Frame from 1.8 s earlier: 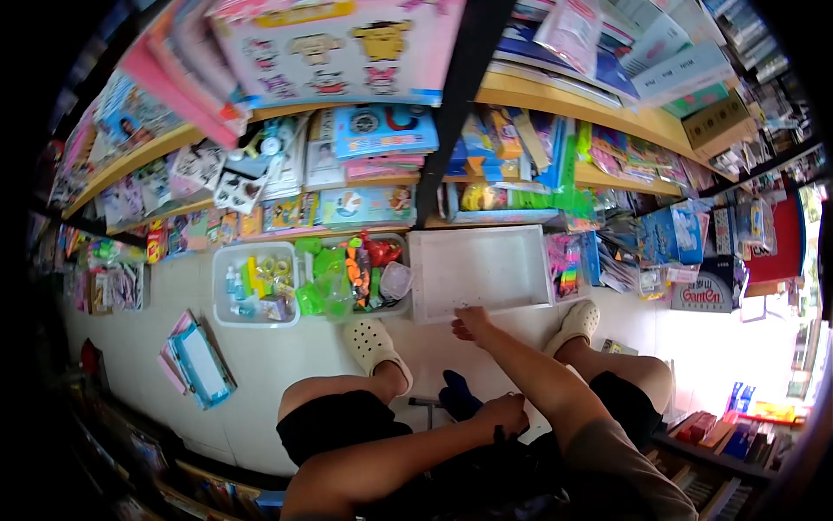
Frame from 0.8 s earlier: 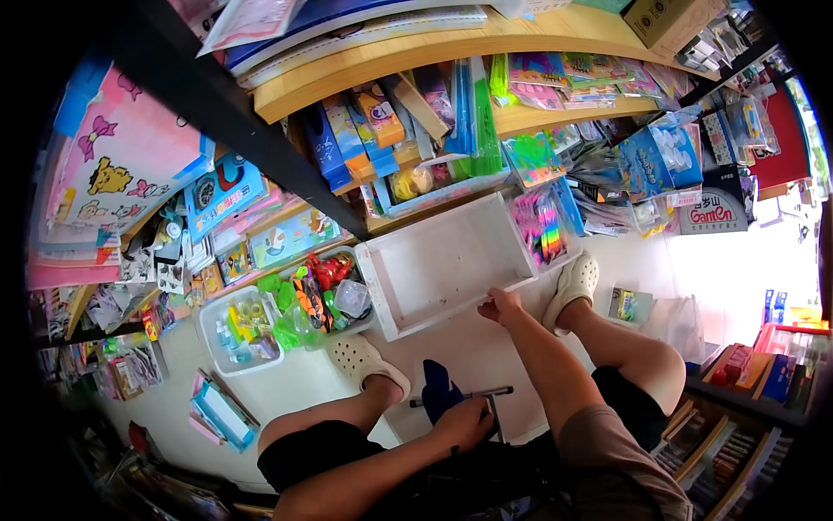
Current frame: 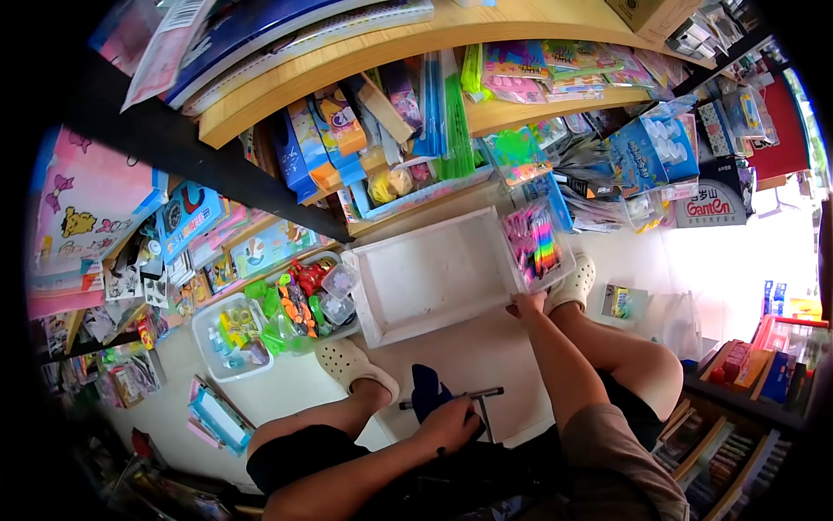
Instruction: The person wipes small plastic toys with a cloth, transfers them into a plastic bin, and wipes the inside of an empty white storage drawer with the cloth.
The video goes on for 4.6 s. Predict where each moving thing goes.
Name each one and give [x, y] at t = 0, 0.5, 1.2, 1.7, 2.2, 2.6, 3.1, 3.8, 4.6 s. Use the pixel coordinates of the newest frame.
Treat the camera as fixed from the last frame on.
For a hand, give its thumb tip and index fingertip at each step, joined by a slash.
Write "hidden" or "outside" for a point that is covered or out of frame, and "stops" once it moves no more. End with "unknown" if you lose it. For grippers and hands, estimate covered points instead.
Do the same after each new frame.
white storage drawer: [436, 275] [441, 320] [437, 324] [445, 317] stops
dark blue cloth: [428, 391] [433, 401] [418, 403] [398, 400] [399, 406] [389, 406] [412, 398] [458, 393] [455, 377]
small clear lidded box: [340, 283] [340, 283] [340, 283] [343, 273] [334, 298] [320, 304] stops
clear tub of rainbow and pink items: [538, 245] [556, 272] stops
left hand: [479, 418]/[469, 415] [488, 420]/[478, 414] [474, 425]/[467, 420] [458, 425]/[451, 414] [466, 431]/[465, 424] [456, 432]/[461, 422] [468, 425]/[462, 414] [500, 423]/[492, 413] [456, 382]/[448, 381]
right hand: [512, 296]/[528, 288] [511, 356]/[516, 351] [414, 296]/[412, 283] [341, 287]/[348, 260] [325, 310]/[343, 282] [313, 308]/[338, 284] [405, 249]/[412, 247] [508, 256]/[508, 257] [502, 186]/[525, 177]

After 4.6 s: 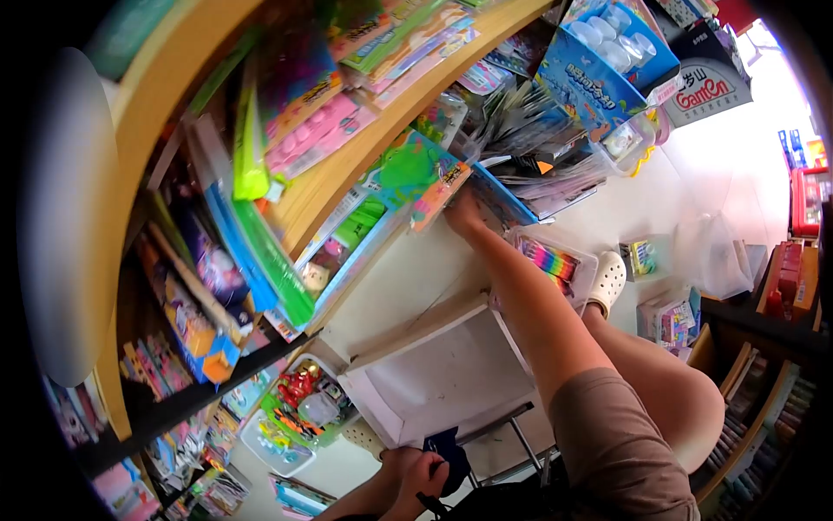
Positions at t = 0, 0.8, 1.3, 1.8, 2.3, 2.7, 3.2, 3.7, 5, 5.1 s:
dark blue cloth: [446, 458] [448, 447] [453, 487] outside outside outside outside outside outside outside
small clear and green plastic toy: hidden hidden [416, 369] [417, 500] outside outside outside outside outside outside
left hand: [447, 465]/[442, 463] [451, 460]/[445, 457] [425, 472]/[430, 471] outside outside outside outside outside outside outside
right hand: [436, 201]/[460, 174] [434, 249]/[435, 222] [428, 363]/[404, 342] outside/[433, 513] outside outside outside outside outside/[446, 514] outside

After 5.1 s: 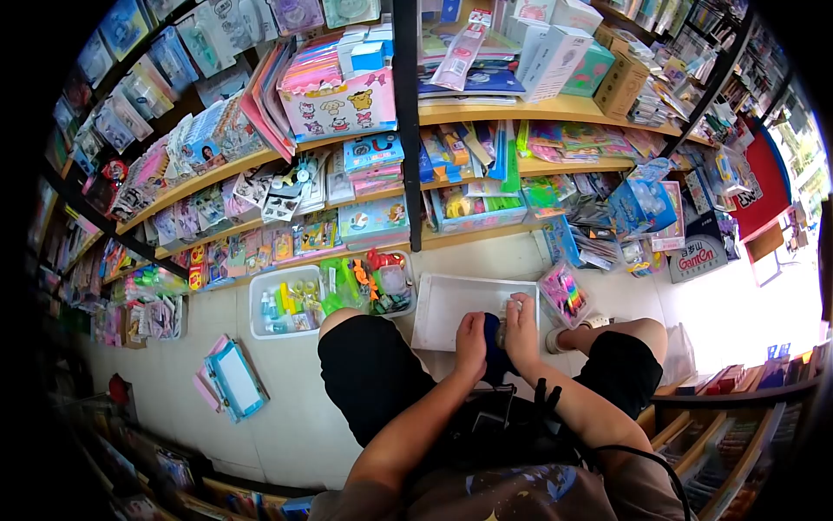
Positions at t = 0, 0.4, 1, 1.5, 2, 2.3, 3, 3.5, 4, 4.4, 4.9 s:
dark blue cloth: [495, 352] [472, 342] [456, 324] [454, 331] [460, 347] [464, 351] [483, 343] [468, 339] [466, 347] [478, 344] [482, 344]
small clear and green plastic toy: [506, 328] [474, 283] [455, 290] [439, 305] [404, 308] [407, 305] hidden hidden hidden hidden hidden
small clear lidded box: [392, 279] [392, 279] [392, 279] [392, 279] [392, 279] [392, 279] [392, 279] [397, 269] [366, 278] stops
left hand: [479, 315]/[486, 316] [459, 311]/[464, 318] [437, 300]/[441, 312] [426, 311]/[435, 324] [445, 328]/[455, 342] [454, 332]/[460, 341] [463, 329]/[469, 343] [455, 324]/[461, 337] [457, 329]/[463, 339] [464, 328]/[468, 338] [464, 334]/[463, 335]
right hand: [511, 304]/[516, 299] [469, 285]/[478, 276] [461, 278]/[454, 282] [437, 294]/[439, 298] [398, 298]/[411, 299] [403, 303]/[411, 301] [415, 280]/[422, 268] [390, 273]/[402, 261] [376, 286]/[379, 257] [404, 299]/[405, 295] [360, 321]/[358, 310]

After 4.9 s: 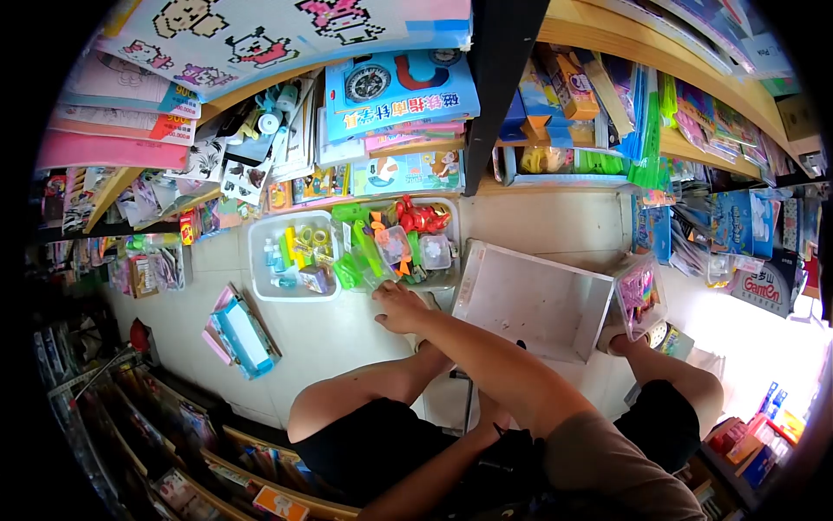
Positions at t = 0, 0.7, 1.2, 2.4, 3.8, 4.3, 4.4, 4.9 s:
dark blue cloth: [534, 391] [540, 396] [547, 402] [482, 404] [487, 405] [490, 409] [492, 409] [510, 418]
left hand: [516, 376]/[515, 371] [536, 373]/[532, 384] [544, 378]/[538, 383] [489, 394]/[483, 405] [495, 394]/[490, 401] [498, 396]/[492, 403] [500, 396]/[494, 403] [518, 401]/[510, 407]
right hand: [380, 320]/[378, 300] [593, 328]/[615, 324] [565, 345]/[576, 333] [436, 316]/[434, 307] [385, 241]/[407, 249] [393, 243]/[421, 242] [394, 245]/[424, 239] [548, 310]/[562, 305]

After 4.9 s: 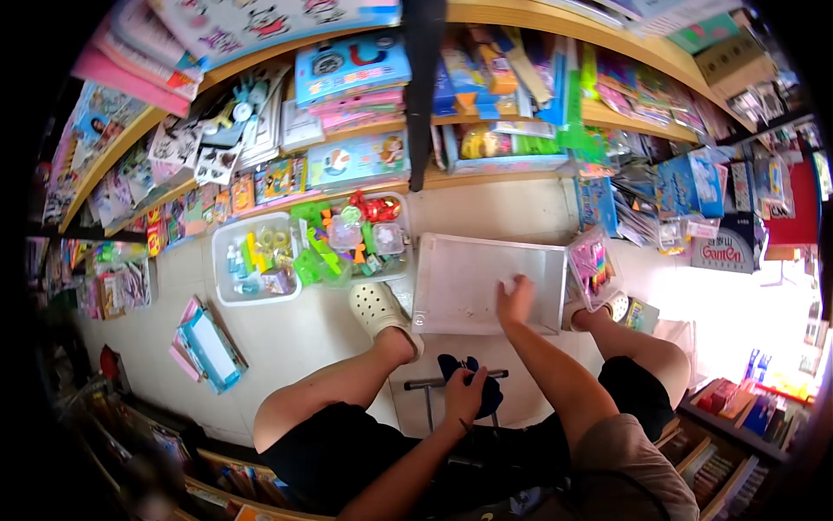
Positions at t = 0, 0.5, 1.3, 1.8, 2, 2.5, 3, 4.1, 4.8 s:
white storage drawer: [489, 285] [490, 287] [493, 330] [526, 283] [545, 284] [553, 292] [535, 278] [622, 284] [751, 375]
dark blue cloth: [479, 388] [502, 401] [510, 410] [530, 426] [523, 428] [498, 415] [480, 398] [500, 391] [500, 380]
left hand: [483, 368]/[477, 378] [503, 376]/[493, 384] [517, 380]/[507, 387] [549, 406]/[538, 409] [538, 406]/[530, 407] [504, 382]/[495, 383] [499, 360]/[478, 339] [515, 364]/[499, 335] [521, 345]/[504, 323]
right hand: [501, 284]/[515, 278] [505, 340]/[506, 331] [488, 376]/[487, 374] [511, 353]/[516, 350] [527, 355]/[534, 354] [528, 352]/[527, 354] [506, 367]/[507, 361] [708, 305]/[687, 277] [780, 391]/[781, 374]

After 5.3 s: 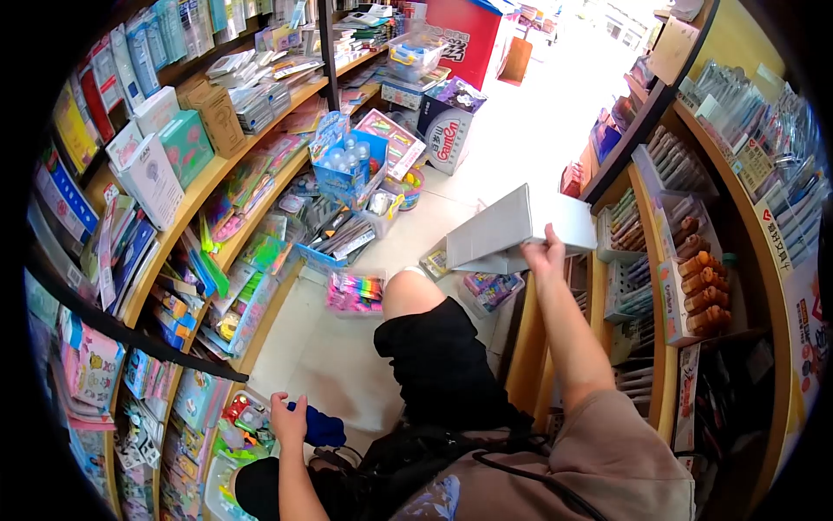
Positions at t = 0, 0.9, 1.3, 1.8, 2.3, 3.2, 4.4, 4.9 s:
white storage drawer: [518, 231] [496, 263] [487, 275] [481, 260] [485, 273] [480, 282] [518, 256] [484, 279]
dark blue cloth: [321, 427] [309, 440] [315, 431] [316, 428] [312, 428] [309, 437] stops
right hand: [548, 223]/[542, 216] [523, 259]/[541, 233] [490, 281]/[485, 253] [487, 294]/[470, 242] [502, 297]/[518, 252] [510, 314]/[513, 269] [554, 236]/[580, 201] [504, 300]/[509, 257]

